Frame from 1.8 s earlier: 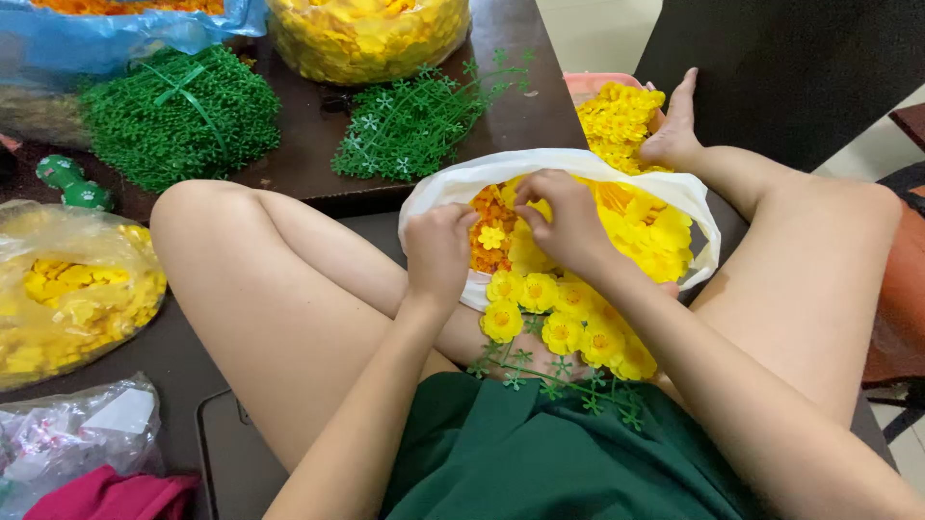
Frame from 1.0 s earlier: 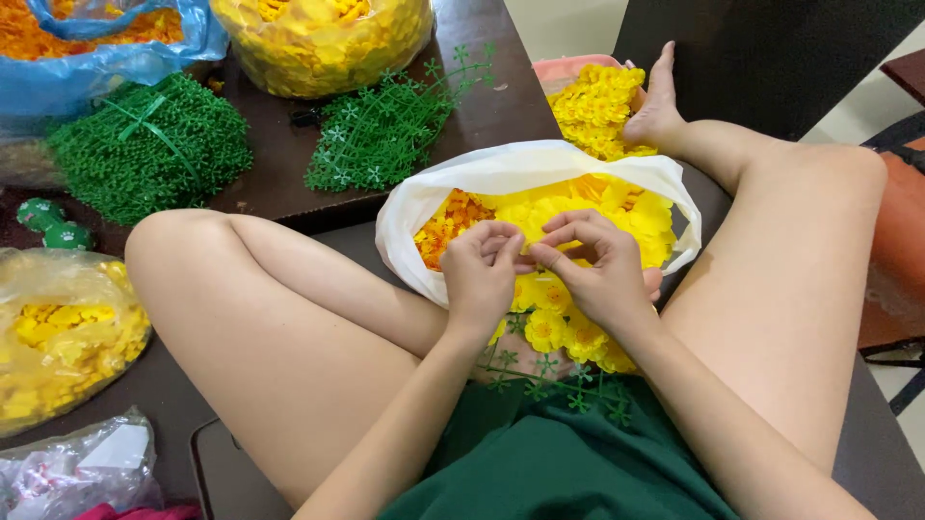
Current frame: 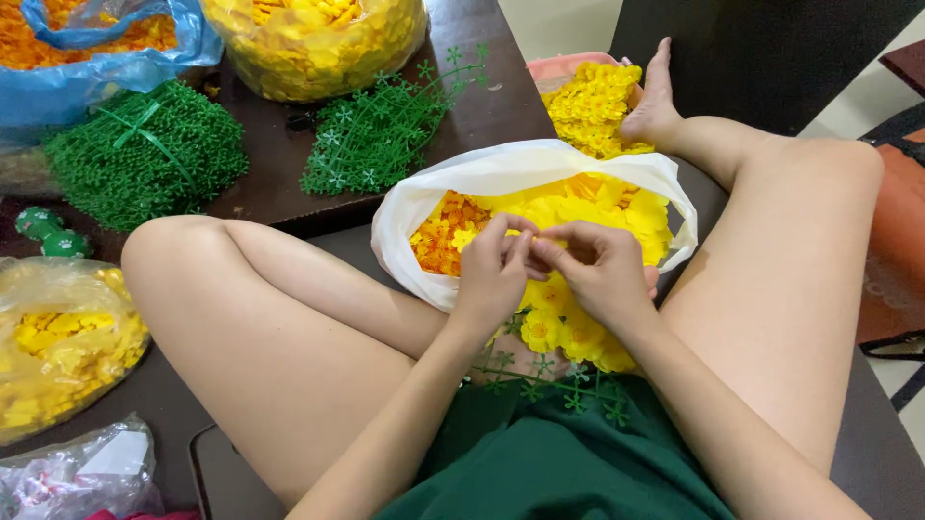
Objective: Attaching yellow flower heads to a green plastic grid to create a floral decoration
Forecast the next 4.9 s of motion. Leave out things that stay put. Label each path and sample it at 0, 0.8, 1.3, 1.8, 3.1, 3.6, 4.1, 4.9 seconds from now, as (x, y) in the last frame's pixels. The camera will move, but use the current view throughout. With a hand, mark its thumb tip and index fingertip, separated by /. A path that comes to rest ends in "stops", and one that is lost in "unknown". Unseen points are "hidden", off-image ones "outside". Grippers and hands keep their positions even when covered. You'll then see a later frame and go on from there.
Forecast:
yellow flower head: hidden hidden (595, 218) (597, 225) (637, 220) (606, 226) (592, 238) (532, 288)
left hand: (525, 234)/(536, 233) (574, 216)/(591, 221) (581, 210)/(577, 200) (585, 212)/(589, 205) (606, 203)/(596, 201) (587, 225)/(584, 221) (583, 240)/(587, 235) (517, 343)/(501, 326)
right hand: (539, 242)/(542, 235) (605, 235)/(616, 206) (591, 236)/(601, 226) (601, 234)/(608, 226) (629, 230)/(644, 208) (606, 237)/(619, 226) (595, 241)/(608, 228) (542, 299)/(548, 273)

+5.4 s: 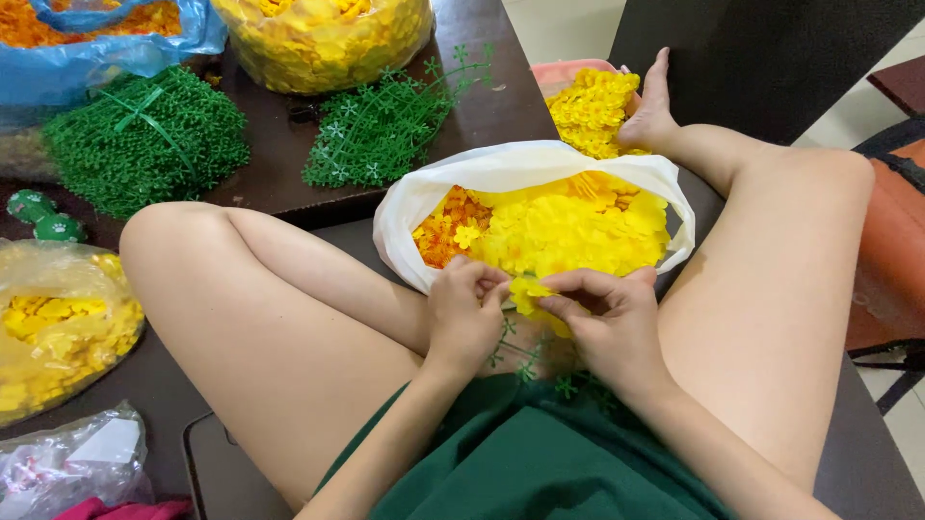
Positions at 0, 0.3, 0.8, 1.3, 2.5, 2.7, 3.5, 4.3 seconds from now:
green plastic grid with yellow flowers: (549, 332) (559, 304) (553, 292) (553, 289) (552, 276) (553, 271) (573, 357) (578, 405)
left hand: (510, 287)/(505, 284) (504, 294)/(513, 273) (513, 288)/(512, 277) (517, 289)/(510, 277) (529, 288)/(525, 276) (500, 261)/(501, 255) (550, 293)/(555, 284) (466, 224)/(472, 213)
right hand: (541, 296)/(545, 283) (528, 296)/(530, 286) (533, 285)/(542, 274) (534, 282)/(544, 272) (536, 285)/(547, 282) (550, 260)/(565, 259) (633, 197)/(633, 203) (484, 248)/(484, 236)

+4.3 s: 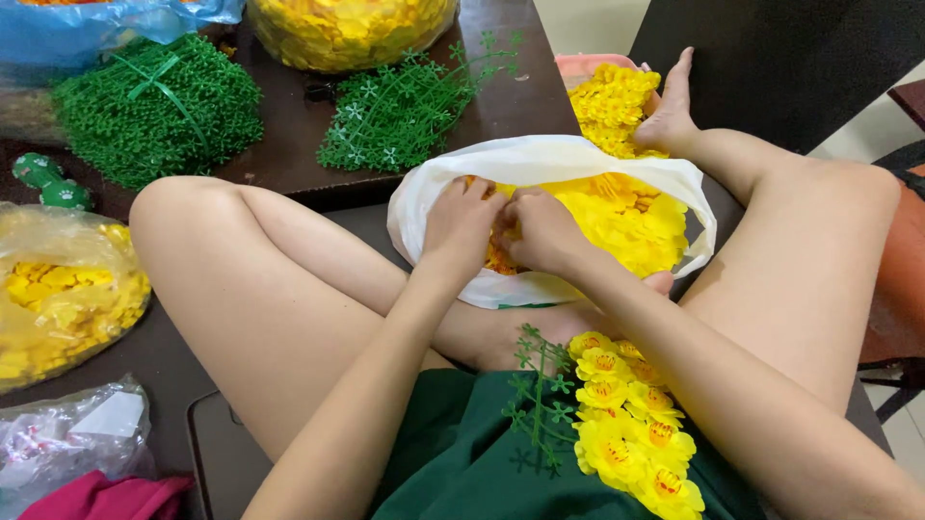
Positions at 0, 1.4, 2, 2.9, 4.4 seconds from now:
yellow flower head: hidden hidden hidden (575, 235) (647, 230)
left hand: (490, 218)/(497, 207) (559, 242)/(563, 238) (539, 229)/(545, 204) (563, 219)/(562, 214) (578, 232)/(579, 212)
right hand: (507, 244)/(508, 232) (566, 247)/(578, 242) (595, 237)/(601, 222) (577, 247)/(585, 233) (650, 216)/(661, 204)

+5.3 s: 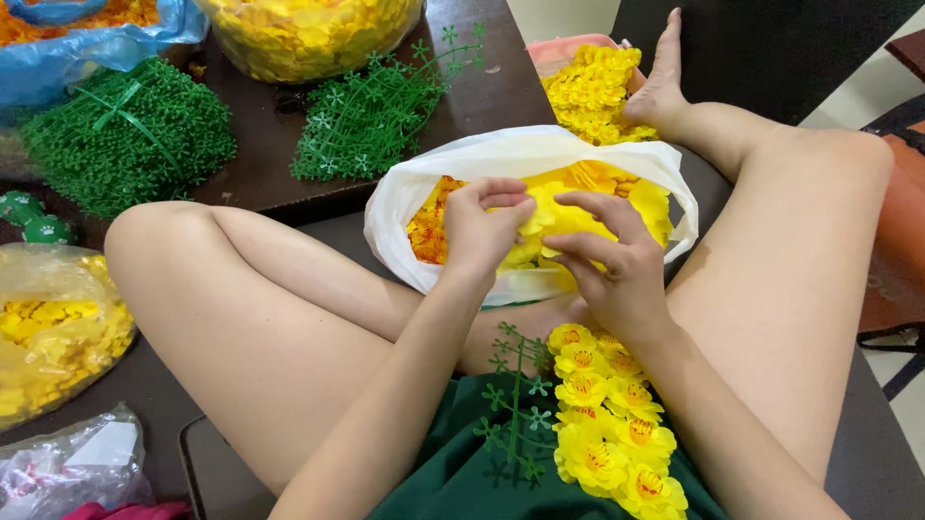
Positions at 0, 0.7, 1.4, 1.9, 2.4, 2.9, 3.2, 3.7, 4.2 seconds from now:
green plastic grid with yellow flowers: (584, 412) (584, 412) (584, 412) (584, 412) (584, 412) (584, 412) (580, 413) (587, 407) (523, 349)
yellow flower head: (549, 235) (553, 229) (553, 231) (555, 233) (554, 235) (584, 222) (596, 216) (637, 209) (607, 218)
left hand: (533, 204)/(522, 188) (540, 212)/(546, 205) (540, 217)/(543, 213) (544, 224)/(543, 213) (544, 227)/(549, 220) (523, 245)/(514, 244) (505, 339)/(502, 324) (514, 297)/(513, 275) (496, 209)/(507, 254)
right hand: (552, 245)/(544, 243) (562, 233)/(569, 221) (562, 229)/(569, 218) (562, 227)/(569, 219) (557, 231)/(572, 218) (569, 217)/(581, 205) (580, 211)/(588, 201) (632, 209)/(643, 207) (595, 224)/(604, 212)

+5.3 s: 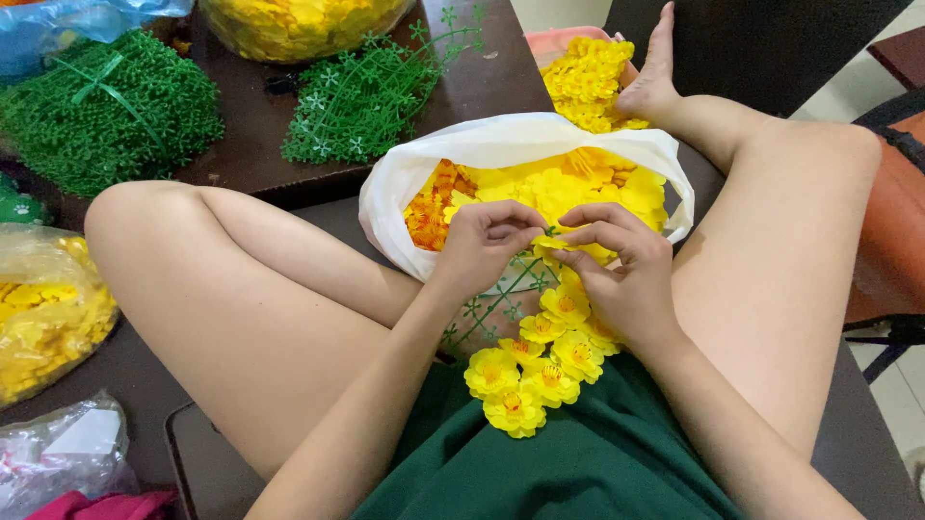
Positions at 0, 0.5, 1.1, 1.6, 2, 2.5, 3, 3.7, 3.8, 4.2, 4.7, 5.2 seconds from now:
yellow flower head: (549, 247) (548, 248) (552, 252) (508, 288) (521, 271) stops
left hand: (537, 234)/(543, 220) (542, 239)/(544, 225) (540, 246)/(547, 232) (444, 225)/(453, 224) (406, 264)/(400, 240) (438, 229)/(440, 199) (465, 208)/(455, 201) (463, 201)/(443, 208) (464, 207)/(444, 212) (457, 213)/(458, 218) (455, 208)/(454, 210) (454, 206)/(454, 201)
right hand: (556, 243)/(558, 242) (556, 248)/(555, 245) (557, 251)/(563, 244) (493, 295)/(494, 267) (473, 249)/(463, 240) (476, 230)/(480, 229) (514, 222)/(514, 209) (516, 220)/(509, 212) (514, 222)/(507, 213) (516, 224)/(507, 216) (516, 227)/(507, 220) (510, 233)/(508, 223)

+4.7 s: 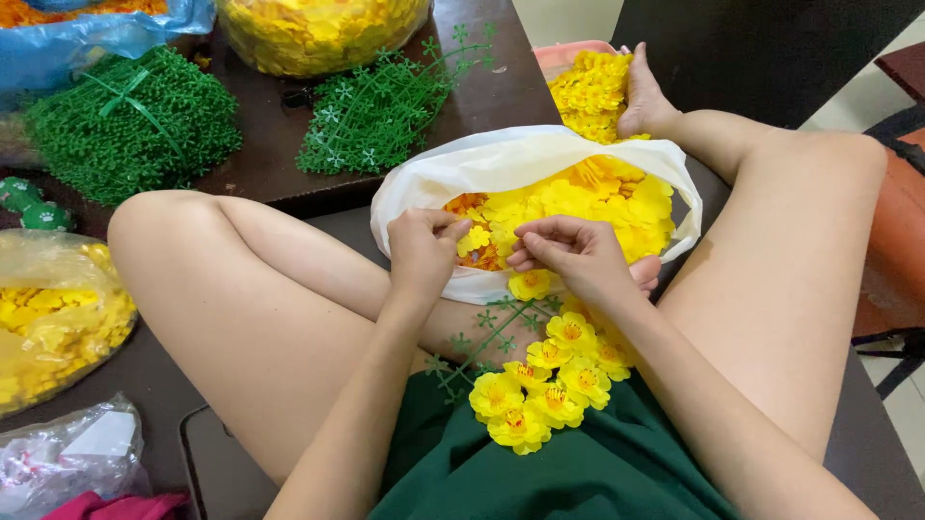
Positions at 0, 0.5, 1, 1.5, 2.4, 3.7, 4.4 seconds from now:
left hand: (465, 219)/(463, 221) (464, 218)/(464, 213) (502, 221)/(501, 217) (514, 221)/(520, 226) (487, 149)/(489, 107) (509, 211)/(509, 183) (527, 213)/(529, 203)
right hand: (524, 239)/(515, 232) (519, 245)/(517, 235) (520, 240)/(530, 225) (523, 241)/(533, 230) (562, 208)/(570, 194) (542, 225)/(550, 213) (542, 221)/(552, 212)

